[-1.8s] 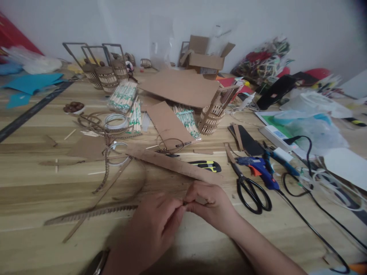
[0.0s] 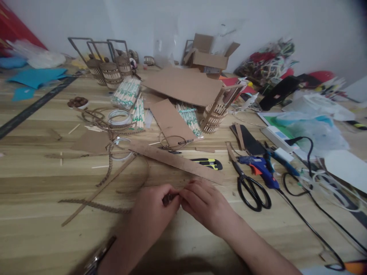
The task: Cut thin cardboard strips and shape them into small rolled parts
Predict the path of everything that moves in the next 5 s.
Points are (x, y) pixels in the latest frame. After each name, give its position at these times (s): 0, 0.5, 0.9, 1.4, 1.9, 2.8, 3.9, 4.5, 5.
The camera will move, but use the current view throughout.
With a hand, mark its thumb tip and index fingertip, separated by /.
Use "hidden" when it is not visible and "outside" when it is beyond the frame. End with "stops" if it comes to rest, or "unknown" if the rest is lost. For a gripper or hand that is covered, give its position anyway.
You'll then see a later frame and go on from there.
thin corrugated cardboard strip: (120, 211) (123, 207) (119, 209) (124, 203) (121, 206) (119, 209) (127, 202) (125, 206) (123, 209)
left hand: (177, 196)/(179, 204) (179, 198)/(183, 203) (183, 201)/(181, 207) (176, 200)/(178, 205) (182, 202)/(182, 209) (184, 204)/(183, 210) (178, 200)/(181, 206) (178, 198)/(180, 203) (183, 200)/(183, 206)
right hand: (183, 197)/(178, 199) (184, 200)/(181, 199) (185, 202)/(182, 203) (181, 202)/(176, 197) (186, 204)/(183, 203) (184, 204)/(184, 206) (183, 201)/(178, 200) (186, 197)/(180, 198) (184, 203)/(182, 202)

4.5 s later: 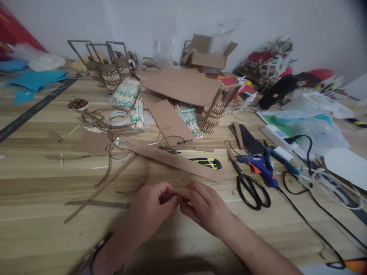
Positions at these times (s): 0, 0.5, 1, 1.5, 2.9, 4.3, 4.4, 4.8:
thin corrugated cardboard strip: (124, 205) (122, 208) (125, 206) (119, 208) (127, 206) (116, 211) (116, 211) (126, 208)

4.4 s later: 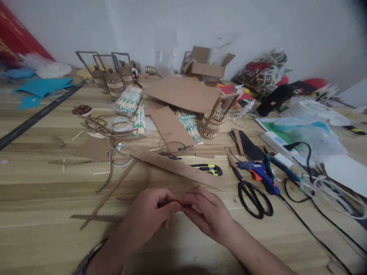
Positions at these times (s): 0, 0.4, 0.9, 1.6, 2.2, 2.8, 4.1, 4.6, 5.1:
thin corrugated cardboard strip: (118, 218) (127, 216) (123, 221) (127, 220) (119, 225) (124, 222) (126, 222) (113, 231) (125, 223)
left hand: (180, 203)/(179, 213) (176, 203)/(179, 207) (182, 200)/(182, 209) (173, 206)/(175, 211) (182, 201)/(181, 213) (176, 202)/(175, 212) (174, 206)/(176, 210) (180, 204)/(180, 215) (176, 204)/(177, 209)

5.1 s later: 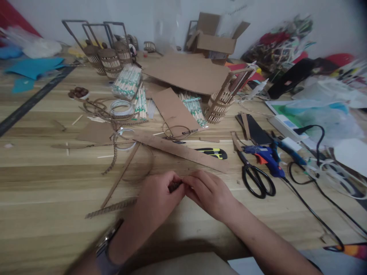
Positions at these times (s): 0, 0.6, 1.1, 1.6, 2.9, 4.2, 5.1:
thin corrugated cardboard strip: (132, 202) (116, 208) (131, 199) (122, 208) (186, 187) (189, 190) (174, 187)
left hand: (181, 185)/(182, 190) (184, 185)/(186, 193) (181, 183)/(181, 188) (186, 183)/(189, 190) (185, 186)/(185, 194) (190, 190)/(190, 196) (181, 184)/(178, 192)
right hand: (186, 185)/(181, 183) (190, 184)/(187, 181) (184, 185)/(180, 183) (187, 185)/(183, 182) (188, 189)/(184, 183) (186, 193)/(186, 189) (186, 186)/(180, 183)

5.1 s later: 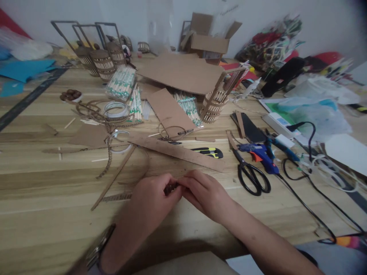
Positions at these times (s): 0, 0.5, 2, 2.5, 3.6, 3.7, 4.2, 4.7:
thin corrugated cardboard strip: (170, 188) (167, 188) (167, 188) (178, 190) (165, 187) stops
left hand: (177, 185)/(175, 193) (185, 190)/(182, 196) (185, 191)/(185, 197) (180, 191)/(177, 202) (183, 188)/(180, 196) (183, 189)/(179, 196) (184, 191)/(185, 197) (185, 191)/(184, 195)
right hand: (182, 187)/(176, 184) (181, 192)/(180, 189) (181, 191)/(180, 186) (183, 194)/(180, 189) (185, 189)/(178, 189) stops

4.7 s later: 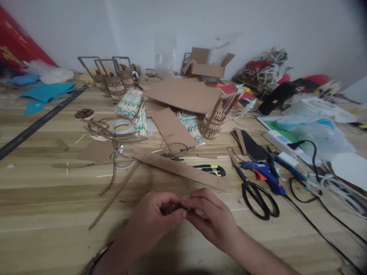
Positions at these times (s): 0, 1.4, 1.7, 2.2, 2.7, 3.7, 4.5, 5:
thin corrugated cardboard strip: (169, 209) (178, 207) (171, 209) stops
left hand: (187, 212)/(187, 217) (182, 207)/(179, 219) (183, 210)/(180, 218) (187, 213)/(187, 218) (183, 211)/(184, 218) (186, 211)/(189, 219) (182, 207)/(181, 213) (186, 206)/(190, 213)

